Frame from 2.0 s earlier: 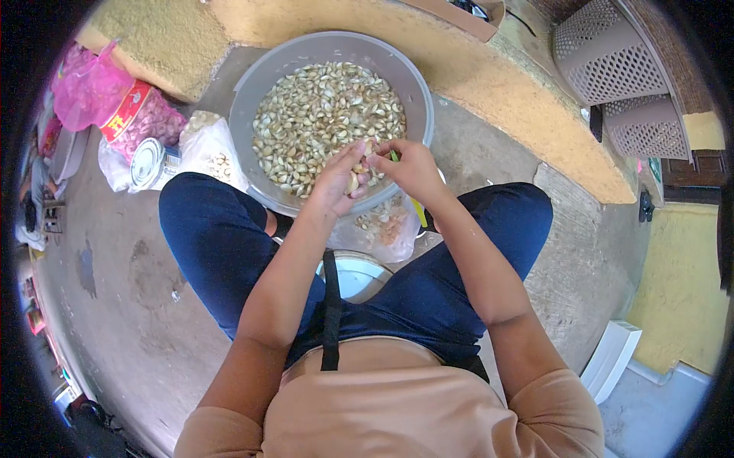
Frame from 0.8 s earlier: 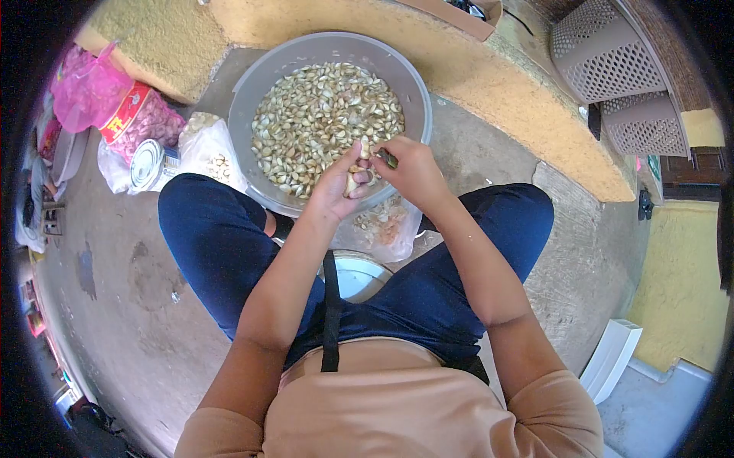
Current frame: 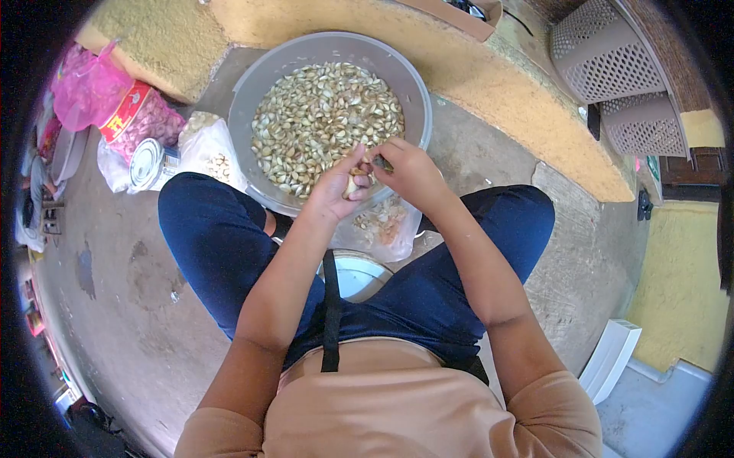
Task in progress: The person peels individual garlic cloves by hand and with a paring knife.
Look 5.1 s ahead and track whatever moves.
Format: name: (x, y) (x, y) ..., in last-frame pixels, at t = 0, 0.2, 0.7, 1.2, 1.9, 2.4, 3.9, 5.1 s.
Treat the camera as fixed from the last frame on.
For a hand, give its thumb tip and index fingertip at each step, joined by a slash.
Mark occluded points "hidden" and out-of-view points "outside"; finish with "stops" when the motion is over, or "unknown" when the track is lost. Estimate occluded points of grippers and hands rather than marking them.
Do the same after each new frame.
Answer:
yellow-green paring knife: (388, 166) (404, 171) (415, 177) (414, 184) (414, 183) (424, 174) hidden (409, 219)
left hand: (359, 145)/(362, 159) (361, 147)/(363, 162) (366, 150)/(368, 164) (363, 151)/(366, 161) (371, 157)/(373, 162) (365, 159)/(375, 163) (190, 141)/(186, 149) (362, 194)/(357, 189)
right hand: (374, 171)/(379, 157) (374, 174)/(381, 158) (387, 146)/(392, 142) (382, 154)/(382, 148) (380, 159)/(390, 158) (397, 155)/(405, 155) (379, 212)/(392, 217) (377, 174)/(379, 187)

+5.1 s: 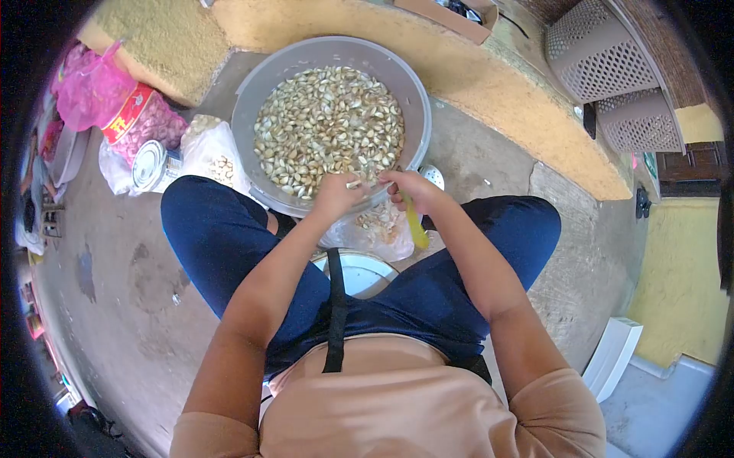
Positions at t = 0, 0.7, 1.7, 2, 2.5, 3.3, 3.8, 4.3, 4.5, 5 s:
yellow-green paring knife: (412, 215) hidden (402, 171) (393, 167) (399, 185) (394, 155) (401, 181) (402, 187) stops
left hand: (365, 192)/(360, 187) (369, 176)/(386, 181) (357, 156)/(361, 160) (360, 157)/(361, 161) (360, 155)/(363, 163) (372, 168)/(374, 174) (367, 172)/(364, 181) (365, 169)/(365, 175) (368, 170)/(369, 174) (371, 173)/(370, 180)
right hand: (380, 172)/(382, 185) (399, 218)/(399, 212) (376, 167)/(388, 157) (374, 172)/(385, 163) (371, 164)/(375, 168) (378, 151)/(390, 150) (367, 164)/(370, 161) (372, 153)/(375, 158) stops

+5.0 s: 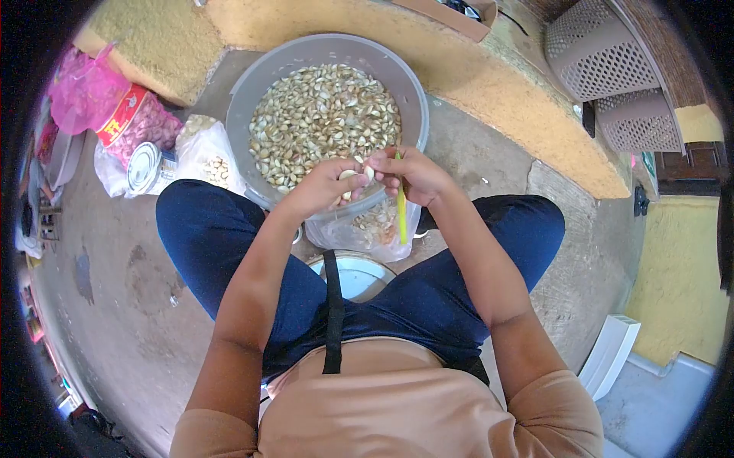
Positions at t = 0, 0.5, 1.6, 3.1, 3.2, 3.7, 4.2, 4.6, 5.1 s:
yellow-green paring knife: (400, 197) (402, 188) (388, 167) (401, 189) (401, 189) (387, 166) (404, 163) (419, 211) hidden
handful of garlic cloves: (347, 181) (343, 187) (339, 183) (340, 184) (342, 183) (344, 179) (339, 177) (313, 167) hidden
garlic clove: (368, 172) (367, 169) (354, 154) (356, 153) (357, 154) (358, 158) (353, 158) (326, 140) hidden
left hand: (367, 178)/(367, 184) (361, 166)/(370, 175) (351, 152)/(355, 163) (350, 155)/(361, 157) (352, 157)/(362, 160) (355, 164)/(360, 173) (349, 161)/(351, 170) (322, 146)/(326, 153) (183, 150)/(182, 154)
right hand: (372, 160)/(373, 166) (374, 157)/(377, 164) (363, 163)/(368, 153) (367, 161)/(373, 159) (368, 161)/(374, 159) (372, 165)/(374, 156) (388, 168)/(394, 162) (397, 221)/(398, 214) (396, 215)/(394, 210)

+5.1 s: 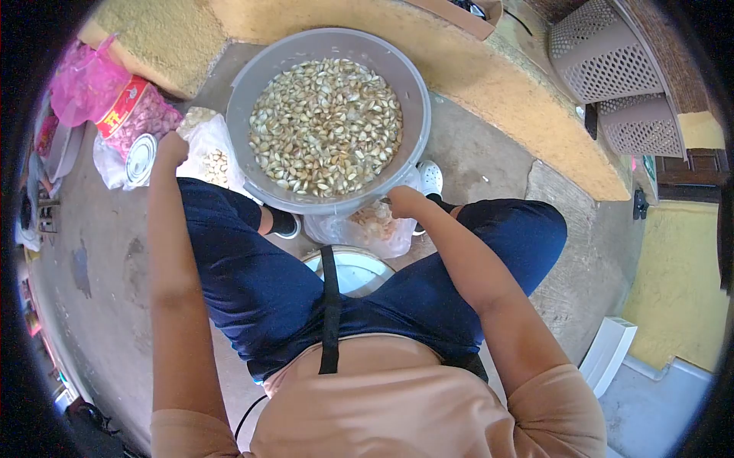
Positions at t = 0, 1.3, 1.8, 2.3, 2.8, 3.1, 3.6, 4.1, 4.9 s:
yellow-green paring knife: hidden hidden (372, 167) hidden hidden hidden (402, 185) (392, 187) (390, 188)
handful of garlic cloves: hidden (336, 185) (343, 193) (330, 155) (335, 161) (339, 164) (333, 179) (334, 180) (332, 158)
left hand: (182, 141)/(181, 146) (341, 143)/(344, 174) (351, 150)/(363, 175) (351, 152)/(353, 145) (350, 153)/(349, 149) (350, 152)/(348, 147) (354, 153)/(355, 155) (356, 154)/(358, 158) (353, 152)/(353, 153)
right hand: (396, 211)/(394, 206) (388, 197)/(387, 187) (351, 175)/(358, 154) (363, 166)/(369, 147) (358, 170)/(369, 153) (358, 167)/(369, 154) (366, 157)/(369, 155) (369, 149)/(365, 156) (362, 151)/(363, 151)

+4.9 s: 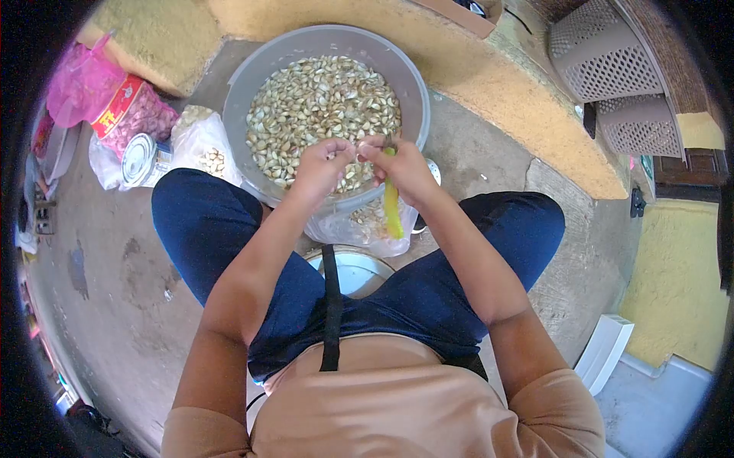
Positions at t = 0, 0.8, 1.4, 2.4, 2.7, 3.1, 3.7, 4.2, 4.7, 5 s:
yellow-green paring knife: (391, 189) (404, 188) (420, 183) hidden hidden (424, 173) (407, 182) stops
handful of garlic cloves: (333, 158) (322, 173) hidden (345, 228) (344, 209) (343, 185) (345, 178) (342, 173) (338, 168) (339, 166)
garlic clove: (361, 147) (374, 148) (391, 135) hidden hidden hidden hidden hidden hidden hidden
left hand: (353, 152)/(353, 153) (342, 145)/(343, 147) (375, 206)/(377, 201) (364, 230)/(364, 233) (363, 222)/(368, 219) (365, 177)/(366, 169) (371, 160)/(370, 142) (366, 154)/(362, 146) (359, 140)/(359, 141) (357, 138)/(359, 139)
right hand: (363, 152)/(364, 151) (377, 153)/(366, 148) (394, 139)/(386, 137) (356, 156)/(361, 159) (251, 125)/(260, 126) (366, 138)/(381, 143) (374, 156)/(383, 160) (368, 151)/(380, 155) (375, 144)/(376, 145) (376, 143)/(377, 144)

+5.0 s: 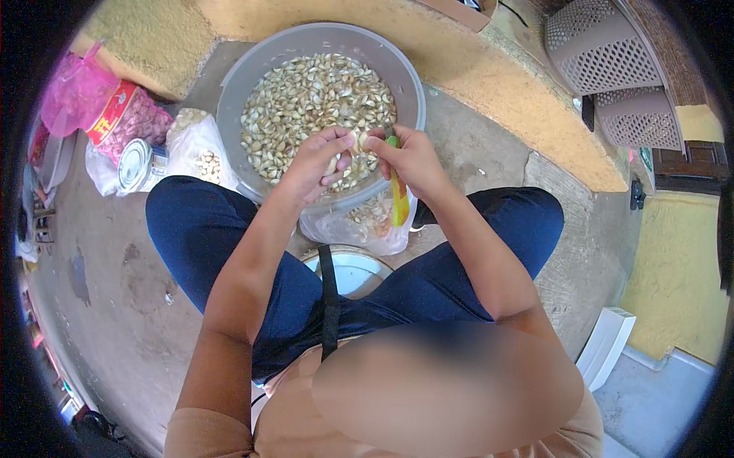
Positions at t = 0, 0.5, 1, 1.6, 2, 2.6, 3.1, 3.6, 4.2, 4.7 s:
yellow-green paring knife: (397, 179) (397, 171) (394, 182) (400, 180) (405, 181) (412, 176) (263, 116) (352, 137) (394, 161) (390, 163)
handful of garlic cloves: (331, 167) (333, 168) (331, 167) (328, 166) (318, 161) (331, 170) hidden hidden (326, 174) (325, 181)
garlic clove: (358, 141) (357, 142) (356, 143) (379, 128) hidden hidden hidden hidden hidden hidden
garlic clove: hidden hidden hidden hidden hidden hidden hidden hidden (354, 151) (359, 165)
left hand: (348, 139)/(351, 139) (350, 138)/(355, 143) (352, 143)/(353, 146) (342, 142)/(347, 145) (330, 137)/(336, 143) (338, 156)/(340, 161) (356, 203)/(358, 194) (348, 167)/(350, 163) (349, 146)/(351, 143) (353, 159)/(351, 161)
right hand: (368, 143)/(370, 143) (366, 147)/(367, 140) (363, 147)/(366, 151) (386, 129)/(384, 134) (375, 157)/(376, 157) (384, 165)/(388, 162) (260, 134)/(271, 123) (340, 149)/(350, 138) (368, 158)/(382, 150) (371, 173)/(377, 165)

